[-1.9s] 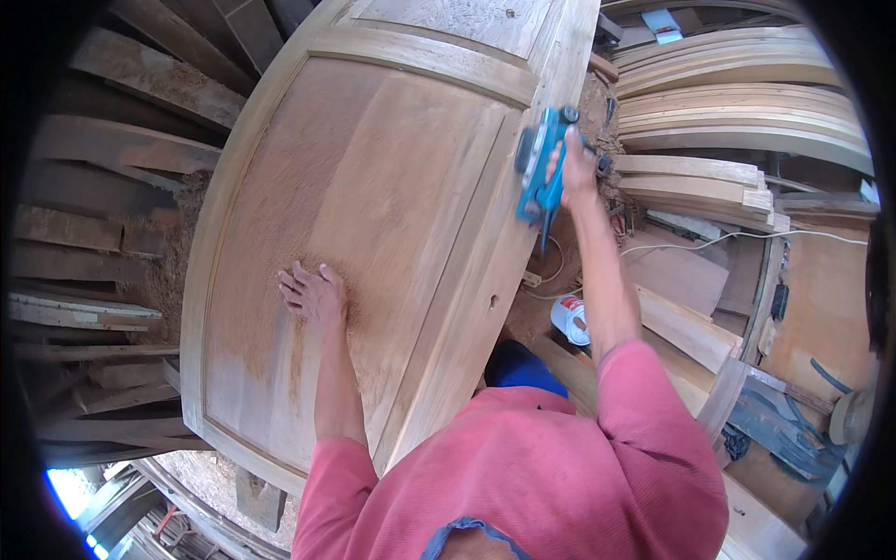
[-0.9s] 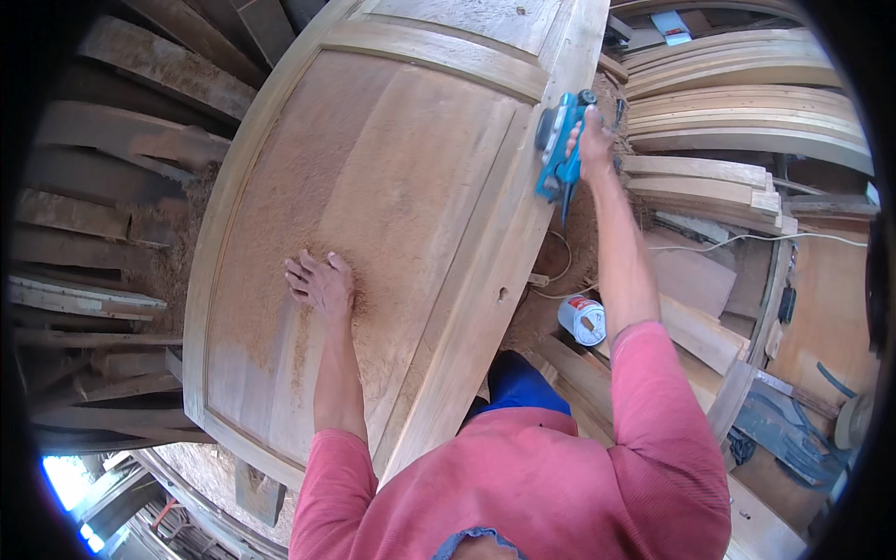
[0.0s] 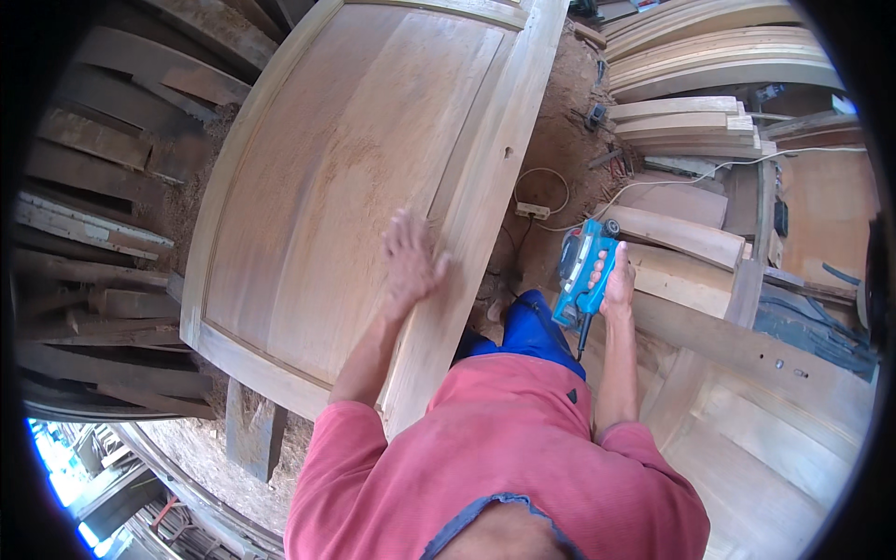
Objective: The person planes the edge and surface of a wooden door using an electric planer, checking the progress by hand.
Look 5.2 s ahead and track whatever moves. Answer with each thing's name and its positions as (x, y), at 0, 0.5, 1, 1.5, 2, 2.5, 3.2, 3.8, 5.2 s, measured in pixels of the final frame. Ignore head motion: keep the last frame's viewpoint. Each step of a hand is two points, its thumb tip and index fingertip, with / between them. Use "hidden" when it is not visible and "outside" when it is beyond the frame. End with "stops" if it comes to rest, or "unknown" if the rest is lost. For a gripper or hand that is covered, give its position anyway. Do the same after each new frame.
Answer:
blue electric planer: (585, 273) (574, 297) (561, 328) (521, 366) (438, 450) (403, 472) (422, 463) outside (546, 525)
black power cord: (581, 347) (526, 285) (526, 302) (526, 437) (437, 508) (403, 529) (418, 522) outside (437, 482)
left hand: (444, 255)/(417, 218) (472, 315)/(459, 275) (336, 316)/(309, 301) (342, 314)/(312, 297) (332, 340)/(314, 314) unknown
right hand: (625, 240)/(604, 253) (607, 268)/(588, 280) (585, 301)/(571, 311) (553, 350)/(535, 349) (458, 452)/(450, 443) (413, 480)/(409, 472) (445, 477)/(436, 462) outside (577, 531)/(564, 516)

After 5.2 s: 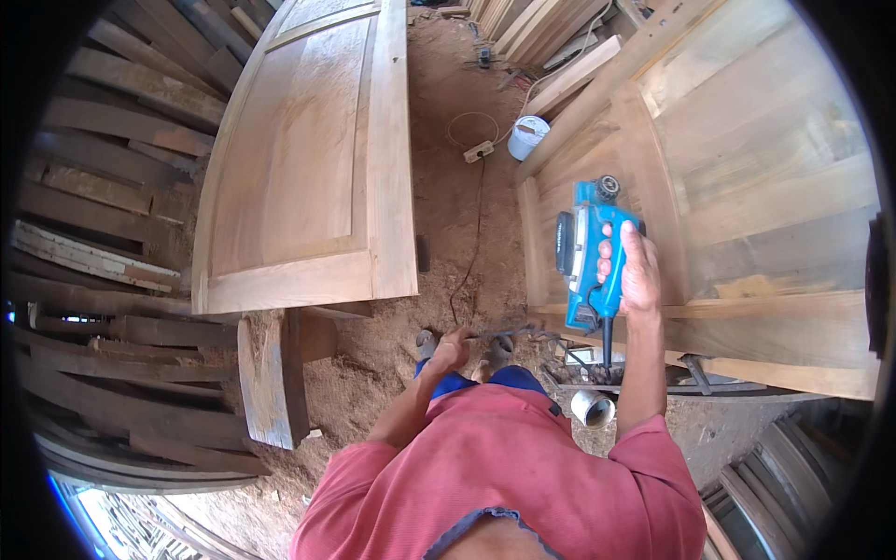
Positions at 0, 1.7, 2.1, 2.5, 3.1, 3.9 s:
blue electric planer: (596, 253) (550, 393) (573, 395) (597, 407) (612, 417) (606, 399)
black power cord: (469, 333) (494, 369) (538, 337) (521, 356) (518, 339) (501, 337)
left hand: (468, 344)/(469, 329) (424, 368)/(428, 355) (521, 360)/(510, 368) (518, 353)/(500, 353) (480, 251)/(484, 254) (473, 267)/(479, 271)
right hand: (629, 221)/(606, 231) (586, 366)/(570, 377) (615, 390)/(591, 389) (648, 413)/(620, 405) (663, 422)/(641, 414) (657, 398)/(636, 394)

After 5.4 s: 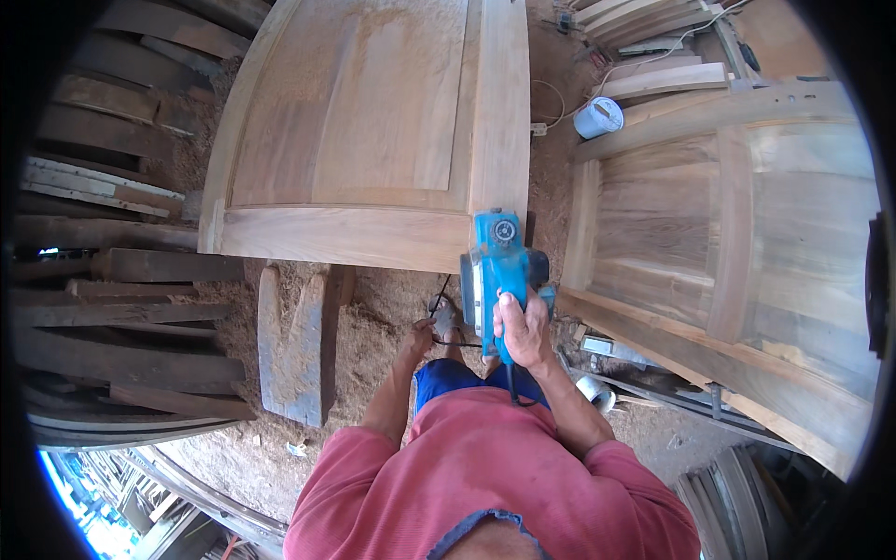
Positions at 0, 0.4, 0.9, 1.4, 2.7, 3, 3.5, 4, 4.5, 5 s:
blue electric planer: (500, 281) (495, 202) (500, 135) (509, 289) (509, 55) (509, 57) (518, 202) (517, 238) (525, 113) (529, 58)
black power cord: (440, 311) (452, 300) (452, 306) (448, 308) (546, 208) (553, 218) (476, 327) (483, 317) (554, 254) (554, 154)
left hand: (428, 325)/(432, 318) (428, 318)/(437, 320) (441, 337)/(440, 334) (437, 334)/(437, 334) (528, 339)/(527, 338) (520, 337)/(516, 336) (465, 355)/(457, 342) (482, 348)/(478, 344) (567, 313)/(560, 309) (597, 243)/(594, 242)
right hand: (505, 291)/(497, 297) (497, 183)/(494, 204) (508, 96)/(503, 123) (513, 305)/(506, 309) (511, 18)/(510, 39) (512, 18)/(510, 37) (523, 190)/(518, 214) (529, 239)/(520, 254) (528, 87)/(525, 110) (524, 30)/(522, 54)

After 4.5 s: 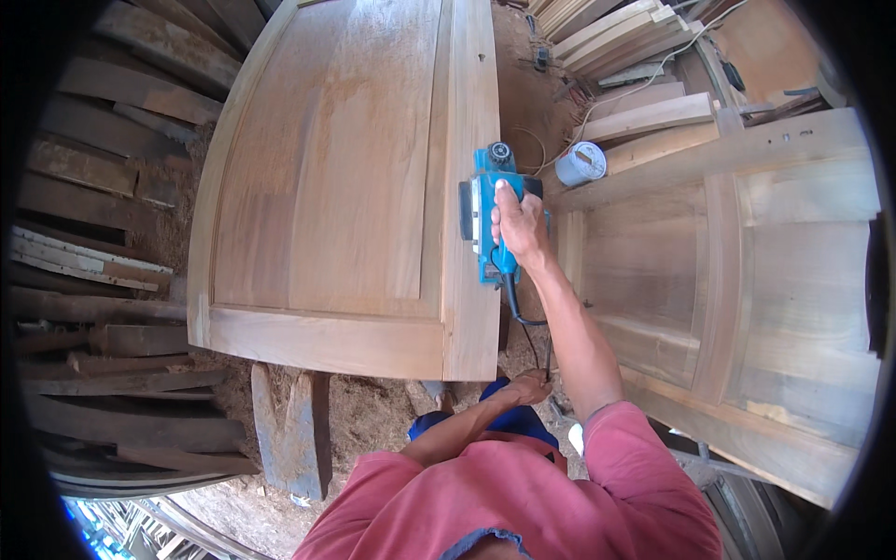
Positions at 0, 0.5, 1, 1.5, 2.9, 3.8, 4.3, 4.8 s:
blue electric planer: (496, 213) (501, 138) (490, 89) (490, 122) (661, 115) (666, 186) (611, 179) (533, 164)
black power cord: (532, 343) (530, 241) (527, 189) (519, 203) (644, 262) (592, 202) (593, 315) (566, 256)
left hand: (550, 384)/(544, 378) (577, 322)/(575, 317) (402, 185)/(374, 171) (406, 177)/(377, 164) (572, 214)/(595, 226) (566, 154)/(569, 164) (551, 304)/(546, 313) (413, 213)/(403, 208)
right hand: (498, 183)/(496, 208) (494, 104)/(493, 132) (488, 56)/(488, 79) (495, 96)/(496, 117) (719, 113)/(683, 109) (695, 171)/(677, 184) (637, 156)/(623, 170) (542, 147)/(535, 167)

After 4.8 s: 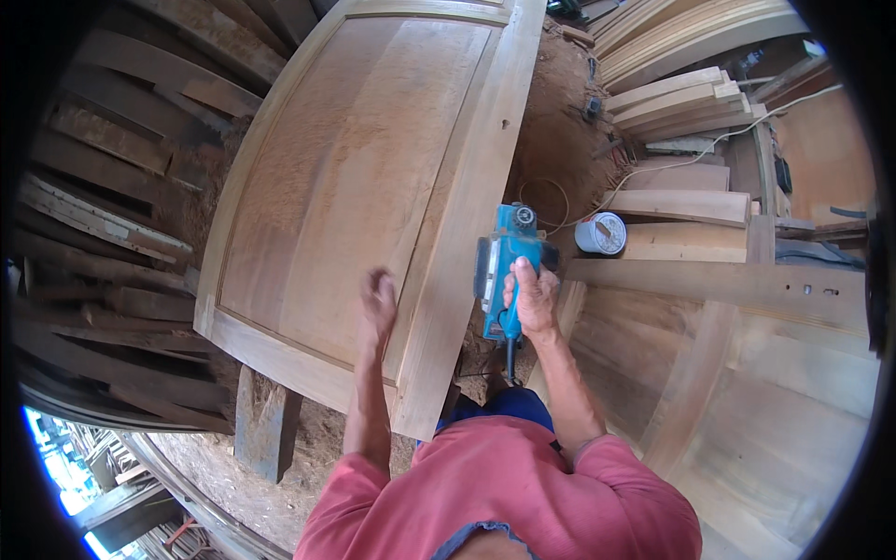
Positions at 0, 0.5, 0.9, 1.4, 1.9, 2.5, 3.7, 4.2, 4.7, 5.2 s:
blue electric planer: (510, 272) (475, 237) (484, 143) (496, 171) (501, 178) (510, 93) (498, 64) (518, 26) (520, 74) (525, 93)
black power cord: (511, 370) (469, 329) (496, 218) (503, 250) (504, 275) (539, 165) (507, 123) (536, 71) (527, 129) (530, 153)
left hand: (395, 282)/(389, 272) (371, 255)/(341, 243) (372, 257)/(342, 244) (370, 254)/(339, 244) (365, 260)/(337, 247) (365, 267)/(339, 251) (392, 158)/(360, 149) (391, 162)/(359, 151) (389, 155)/(357, 147) (400, 119)/(366, 119)
right hand: (522, 258)/(513, 271) (480, 224)/(474, 245) (492, 105)/(489, 130) (505, 140)/(500, 162) (507, 156)/(503, 177) (517, 57)/(515, 75) (505, 43)/(501, 59) outside/(518, 11) (526, 56)/(524, 72) (531, 81)/(527, 98)

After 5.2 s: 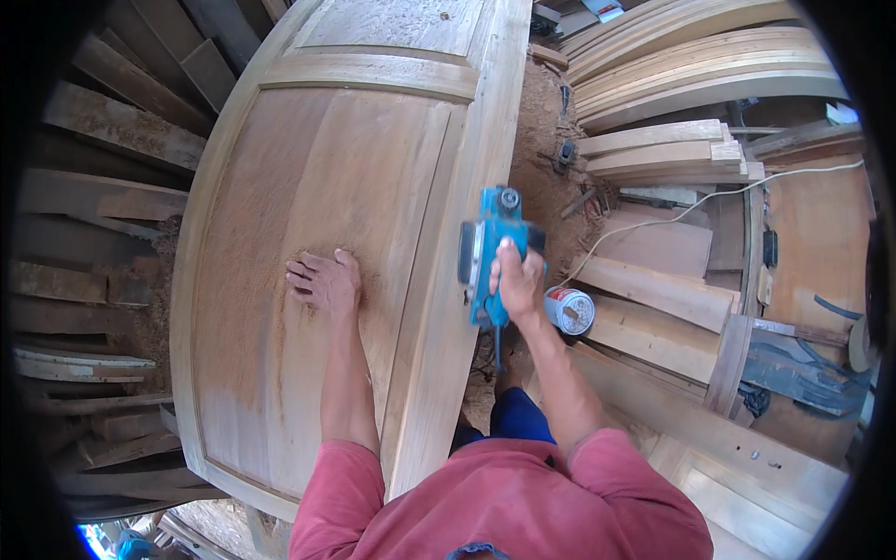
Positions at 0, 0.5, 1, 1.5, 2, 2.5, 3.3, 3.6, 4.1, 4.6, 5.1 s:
blue electric planer: (496, 255) (513, 108) (516, 75) (514, 189) (499, 81) (492, 103) (483, 53) (505, 56) (525, 100) (523, 48) (527, 21)
black power cord: (497, 357) (530, 181) (533, 157) (522, 281) (517, 156) (508, 175) (503, 121) (521, 117) (541, 163) (539, 102) (540, 70)
right hand: (506, 240)/(498, 258) (525, 71)/(520, 91) (524, 41)/(522, 58) (516, 182)/(510, 203) (503, 56)/(503, 77) (497, 89)/(497, 107) (489, 29)/(487, 51) (514, 32)/(511, 50) (535, 93)/(529, 114) (536, 27)/(532, 45) outside/(532, 14)

